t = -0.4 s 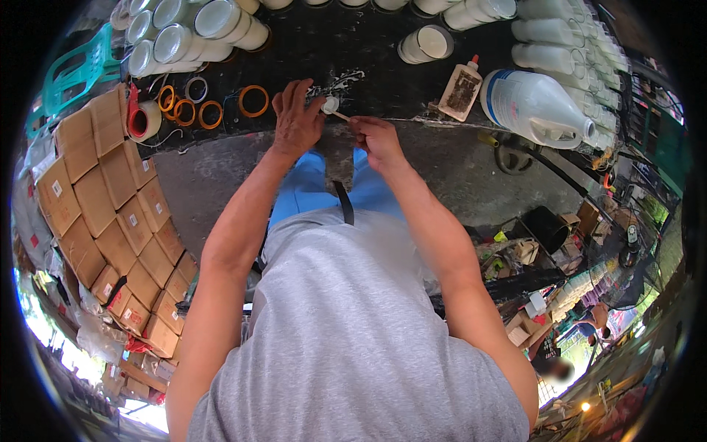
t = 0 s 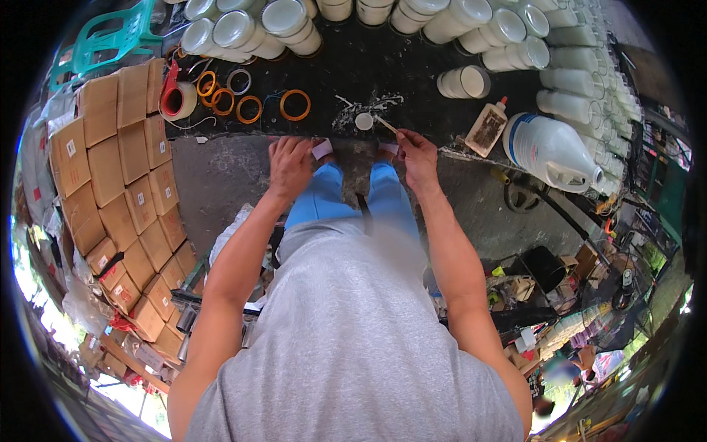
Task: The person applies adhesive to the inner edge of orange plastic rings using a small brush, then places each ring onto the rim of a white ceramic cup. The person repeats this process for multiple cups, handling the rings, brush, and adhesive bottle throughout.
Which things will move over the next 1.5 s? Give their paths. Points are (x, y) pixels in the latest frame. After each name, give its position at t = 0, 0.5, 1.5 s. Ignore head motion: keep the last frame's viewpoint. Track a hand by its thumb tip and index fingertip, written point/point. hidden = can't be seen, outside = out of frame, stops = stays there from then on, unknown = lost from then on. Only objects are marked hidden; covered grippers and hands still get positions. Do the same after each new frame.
left hand: (309, 152)/(309, 141) (257, 204)/(254, 214) (138, 241)/(137, 207)
right hand: (399, 134)/(395, 132) (456, 78)/(459, 85) (179, 197)/(179, 187)

